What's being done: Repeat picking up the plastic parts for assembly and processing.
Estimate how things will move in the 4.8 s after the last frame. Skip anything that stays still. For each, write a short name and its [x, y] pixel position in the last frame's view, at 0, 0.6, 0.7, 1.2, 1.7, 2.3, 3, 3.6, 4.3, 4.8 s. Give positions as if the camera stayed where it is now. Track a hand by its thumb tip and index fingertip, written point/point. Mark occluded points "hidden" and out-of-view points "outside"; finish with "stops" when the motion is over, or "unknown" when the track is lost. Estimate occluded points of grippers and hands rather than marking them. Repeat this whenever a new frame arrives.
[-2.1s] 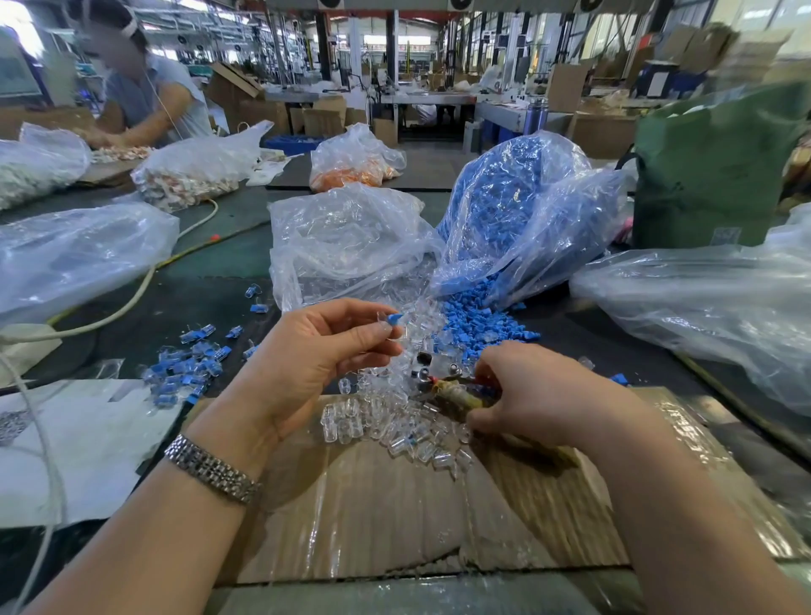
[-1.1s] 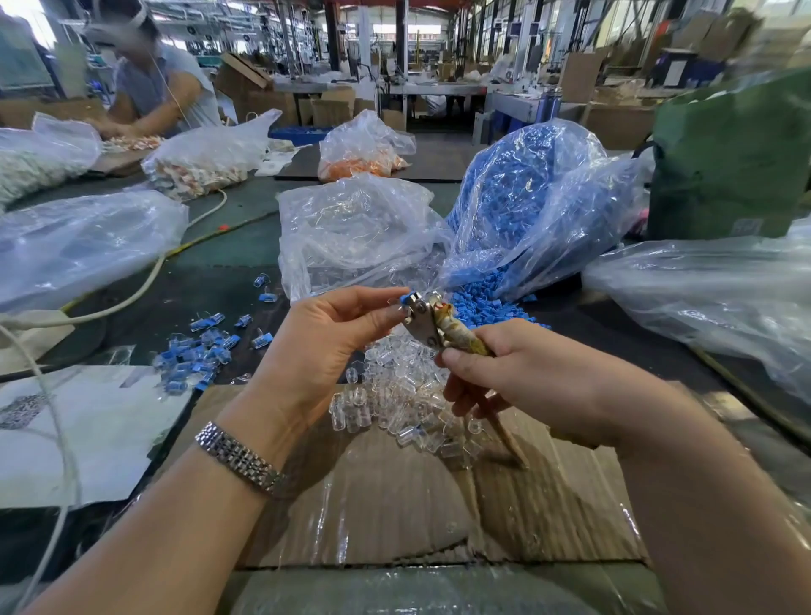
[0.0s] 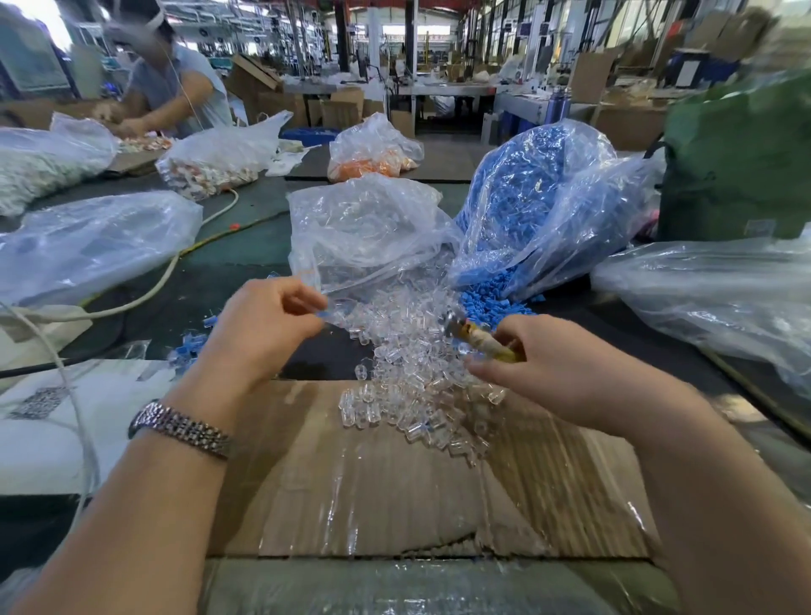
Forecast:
pliers with yellow-wrapped and red handles: [494, 349] [494, 402] [504, 406] [504, 406] [504, 406] [504, 406] [502, 338] [482, 349] [503, 357] [485, 388]
clear plastic housing: hidden hidden hidden hidden [416, 332] [426, 318] [397, 298] [418, 307] hidden hidden
blue plastic insert: hidden hidden hidden hidden hidden [435, 327] [407, 294] [424, 305] hidden hidden
left hand: [320, 326]/[327, 312] [366, 401]/[372, 386] [376, 390]/[376, 377] [385, 359]/[385, 356] [403, 350]/[414, 334] [424, 344]/[430, 321] [398, 313]/[405, 293] [422, 320]/[420, 303] [311, 311]/[314, 300] [372, 368]/[365, 360]
right hand: [463, 364]/[506, 370] [440, 378]/[500, 385] [478, 339]/[520, 370] [554, 367]/[547, 367] [486, 323]/[491, 311] [438, 325]/[436, 319] [484, 354]/[514, 373] [450, 356]/[469, 387] [469, 374]/[519, 377] [441, 394]/[495, 384]

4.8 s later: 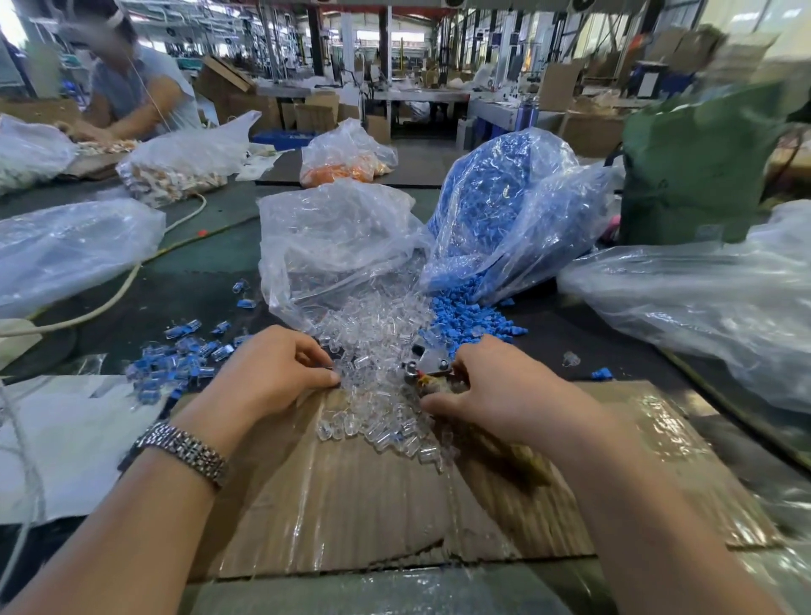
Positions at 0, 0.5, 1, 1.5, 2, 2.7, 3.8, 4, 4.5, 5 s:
pliers with yellow-wrapped and red handles: [454, 393] [471, 413] [471, 413] [471, 413] [471, 413] [461, 348] [444, 355] [461, 355] [455, 393] [473, 418]
clear plastic housing: hidden hidden [378, 328] [400, 340] [396, 345] [365, 312] [378, 319] hidden hidden hidden
blue plastic insert: hidden hidden hidden [411, 337] [404, 346] [375, 309] [383, 314] hidden hidden hidden
left hand: [342, 376]/[335, 368] [318, 349]/[314, 333] [371, 347]/[382, 329] [391, 360]/[403, 338] [394, 363]/[407, 341] [368, 327]/[374, 307] [382, 331]/[385, 309] [313, 319]/[316, 305] [329, 362]/[338, 348] [353, 357]/[348, 342]
right hand: [411, 400]/[464, 389] [511, 356]/[506, 352] [497, 338]/[496, 336] [416, 345]/[411, 328] [414, 345]/[403, 337] [448, 361]/[477, 379] [410, 361]/[433, 389] [423, 367]/[465, 381] [425, 414]/[461, 385] [516, 363]/[509, 361]

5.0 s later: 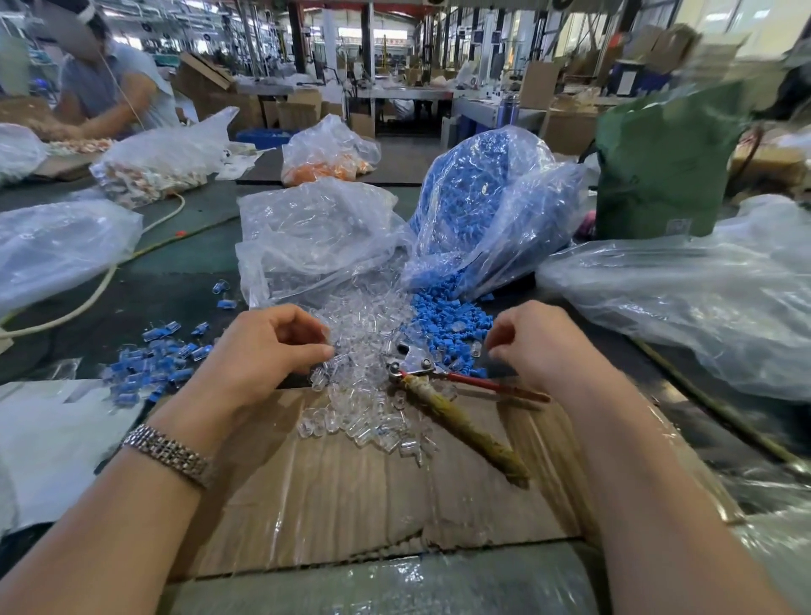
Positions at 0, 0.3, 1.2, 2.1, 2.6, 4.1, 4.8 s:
pliers with yellow-wrapped and red handles: [454, 411] [454, 411] [454, 411] [449, 342] [430, 346] [431, 399] [446, 410]
clear plastic housing: hidden [350, 333] [371, 331] [339, 303] [362, 309] hidden hidden
blue plastic insert: hidden hidden [384, 334] [348, 299] [370, 306] hidden hidden
left hand: [332, 354]/[328, 340] [352, 350]/[356, 331] [373, 348]/[380, 332] [344, 323]/[351, 305] [364, 325]/[367, 307] [321, 374]/[322, 370] [332, 341]/[320, 336]
right hand: [494, 356]/[487, 354] [476, 358]/[483, 359] [390, 339]/[405, 322] [418, 361]/[453, 377] [401, 360]/[419, 390] [388, 398]/[433, 379] [455, 372]/[459, 374]

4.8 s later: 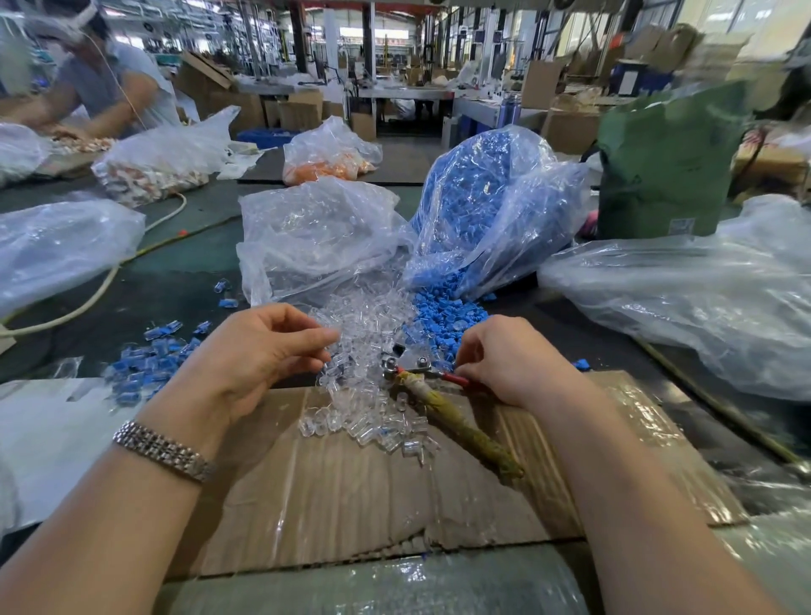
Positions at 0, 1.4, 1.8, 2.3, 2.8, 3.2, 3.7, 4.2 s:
pliers with yellow-wrapped and red handles: [447, 410] [441, 403] [444, 346] [424, 350] [422, 349] [436, 378] [450, 419] [450, 419]
clear plastic housing: hidden [363, 320] [343, 301] [358, 308] hidden hidden hidden hidden
blue plastic insert: hidden [371, 319] [352, 299] [365, 304] [365, 313] hidden hidden hidden
left hand: [333, 340]/[322, 335] [360, 339]/[364, 321] [343, 320]/[350, 297] [359, 322]/[360, 299] [363, 324]/[366, 306] [247, 336]/[268, 321] [325, 365]/[327, 362] [334, 338]/[335, 325]
right hand: [456, 371]/[461, 373] [422, 425]/[446, 383] [413, 366]/[440, 379] [399, 365]/[415, 394] [393, 357]/[415, 384] [418, 398]/[449, 378] [445, 334]/[462, 345] [478, 353]/[471, 348]

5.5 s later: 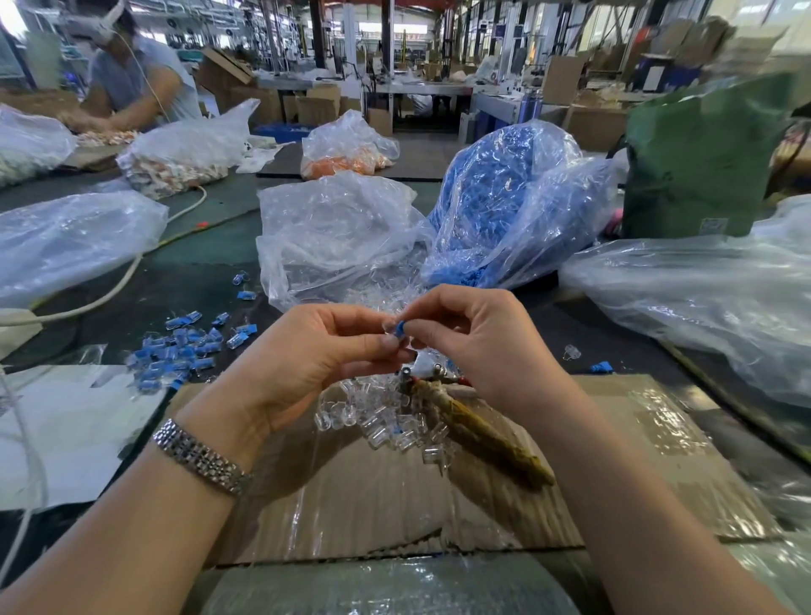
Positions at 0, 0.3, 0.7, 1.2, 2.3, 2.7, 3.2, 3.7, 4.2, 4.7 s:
pliers with yellow-wrapped and red handles: [471, 420] [471, 420] [460, 415] [466, 345] [444, 344] [459, 383] [478, 418] stops
clear plastic housing: [389, 326] [391, 324] [377, 315] [368, 301] [377, 307] hidden hidden hidden hidden hidden
blue plastic insert: [399, 328] [399, 328] [387, 313] [377, 297] [383, 304] hidden hidden hidden hidden hidden
blue plastic insert: [601, 368] [601, 368] [601, 368] [601, 368] [601, 368] [601, 368] hidden hidden hidden [410, 332]
left hand: [392, 353]/[403, 333] [390, 348]/[398, 327] [377, 333]/[385, 319] [368, 318]/[374, 298] [379, 319]/[379, 300] [284, 344]/[306, 333] [341, 364]/[346, 360] [340, 329]/[343, 328] [371, 343]/[375, 329] [398, 353]/[405, 317]
right hand: [408, 327]/[401, 325] [406, 328]/[407, 328] [436, 414]/[462, 365] [437, 365]/[461, 377] [414, 346]/[437, 381] [441, 403]/[465, 377] [498, 346]/[510, 349] [596, 365]/[602, 356] [457, 325]/[456, 322] [415, 333]/[409, 327]

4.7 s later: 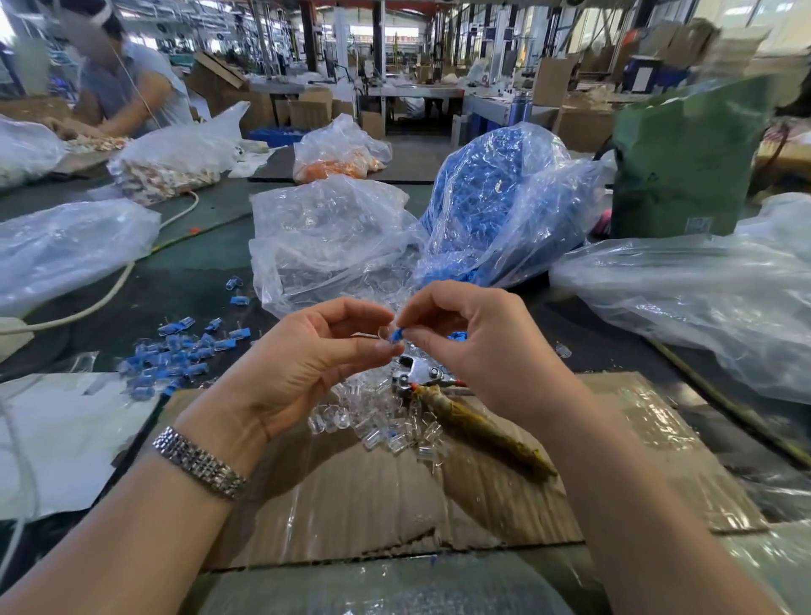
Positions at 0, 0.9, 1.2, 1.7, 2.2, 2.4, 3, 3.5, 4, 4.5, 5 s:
pliers with yellow-wrapped and red handles: [469, 420] [465, 418] [450, 383] [447, 346] [444, 347] [443, 348] [445, 346] [451, 345] [436, 345] [453, 303] [439, 307]
clear plastic housing: [385, 334] [374, 319] [363, 314] [373, 306] [383, 312] hidden hidden hidden hidden [402, 331] hidden
blue plastic insert: [397, 335] [381, 316] [368, 311] [376, 304] [385, 312] [384, 317] [382, 316] [383, 314] [376, 317] [409, 338] hidden
left hand: [388, 355]/[395, 319] [376, 333]/[384, 317] [364, 325]/[373, 313] [378, 320]/[383, 298] [389, 322]/[391, 303] [387, 326]/[393, 305] [384, 326]/[392, 307] [383, 326]/[392, 305] [377, 326]/[382, 304] [397, 351]/[411, 338] [407, 347]/[414, 328]
right hand: [406, 336]/[399, 330] [435, 411]/[458, 366] [440, 399]/[463, 392] [425, 366]/[441, 386] [416, 356]/[440, 384] [414, 354]/[438, 388] [412, 353]/[435, 390] [424, 358]/[426, 382] [400, 350]/[430, 389] [416, 323]/[432, 335] [415, 320]/[428, 336]

